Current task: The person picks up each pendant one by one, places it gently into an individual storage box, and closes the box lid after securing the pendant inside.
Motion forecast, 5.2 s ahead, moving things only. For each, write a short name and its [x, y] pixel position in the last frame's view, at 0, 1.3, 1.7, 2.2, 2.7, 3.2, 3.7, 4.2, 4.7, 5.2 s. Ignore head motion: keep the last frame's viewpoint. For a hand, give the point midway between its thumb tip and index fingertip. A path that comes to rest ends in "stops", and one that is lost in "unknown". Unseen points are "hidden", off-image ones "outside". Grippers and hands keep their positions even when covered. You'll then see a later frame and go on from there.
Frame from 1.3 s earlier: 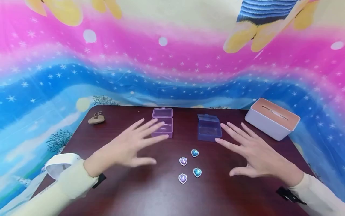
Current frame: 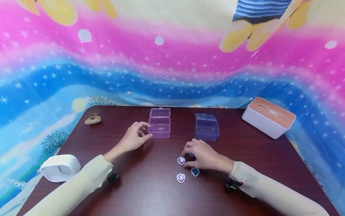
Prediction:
purple heart pendant: [181, 161] [181, 160] [182, 158] [179, 144] [171, 130] [168, 124] [164, 124] [163, 126] [162, 126] [163, 129]
right hand: [180, 162] [176, 162] [177, 160] [175, 146] [167, 132] [163, 126] [160, 126] [159, 128] [159, 127] [160, 131]

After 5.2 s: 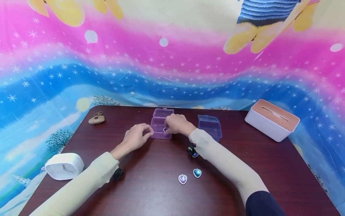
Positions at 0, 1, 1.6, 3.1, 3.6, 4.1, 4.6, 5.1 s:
blue heart pendant: [195, 155] [195, 155] [195, 153] [202, 154] [205, 147] [213, 124] [211, 124] [212, 130]
left hand: [150, 133] [154, 132] [192, 131] [196, 133] stops
right hand: [162, 131] [169, 128] [191, 155] [197, 155] [200, 149] [208, 126] [206, 126] [206, 131]

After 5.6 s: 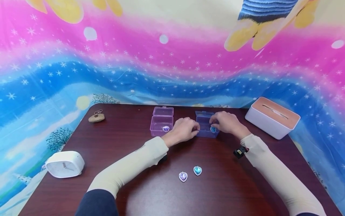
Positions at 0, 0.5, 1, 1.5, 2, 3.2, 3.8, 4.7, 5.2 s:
left hand: [196, 131] [196, 130] [196, 130] [197, 130] [197, 130] [197, 130] [198, 130] [183, 127] [153, 127]
right hand: [208, 125] [209, 122] [213, 122] [211, 125] [209, 128] [208, 128] [208, 130] [202, 129] [185, 164]

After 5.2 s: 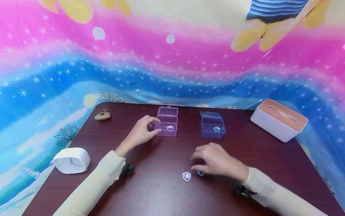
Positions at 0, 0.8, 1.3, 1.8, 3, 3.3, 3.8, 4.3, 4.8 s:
purple heart pendant: [187, 176] [186, 177] [186, 177] [186, 178] [185, 177] [184, 177] [187, 168] [191, 170] [188, 170]
right hand: [189, 164] [181, 179] [183, 180] [182, 180] [183, 179] [184, 179] [180, 160] [186, 163] [184, 170]

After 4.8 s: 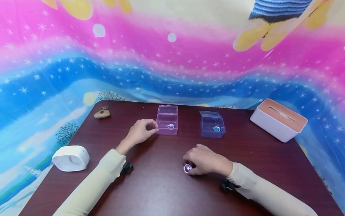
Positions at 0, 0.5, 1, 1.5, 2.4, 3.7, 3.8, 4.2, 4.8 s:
purple heart pendant: [188, 169] [187, 168] [186, 168] [186, 158] [169, 121] [162, 125] stops
right hand: [184, 169] [182, 170] [182, 169] [183, 160] [166, 123] [159, 127] [159, 127] [160, 124] [187, 137]

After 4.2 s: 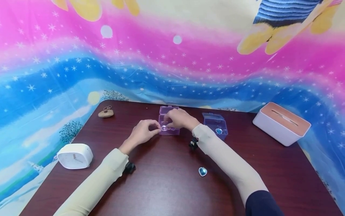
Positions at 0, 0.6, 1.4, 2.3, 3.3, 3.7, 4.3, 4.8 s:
blue heart pendant: [203, 172] [203, 172] [203, 172] [206, 172] [218, 135] [213, 123] [210, 127] [208, 129]
left hand: [158, 129] [160, 127] [204, 133] stops
right hand: [163, 125] [189, 137] [199, 173] [201, 172] [213, 136] [208, 125] [205, 129] [204, 130]

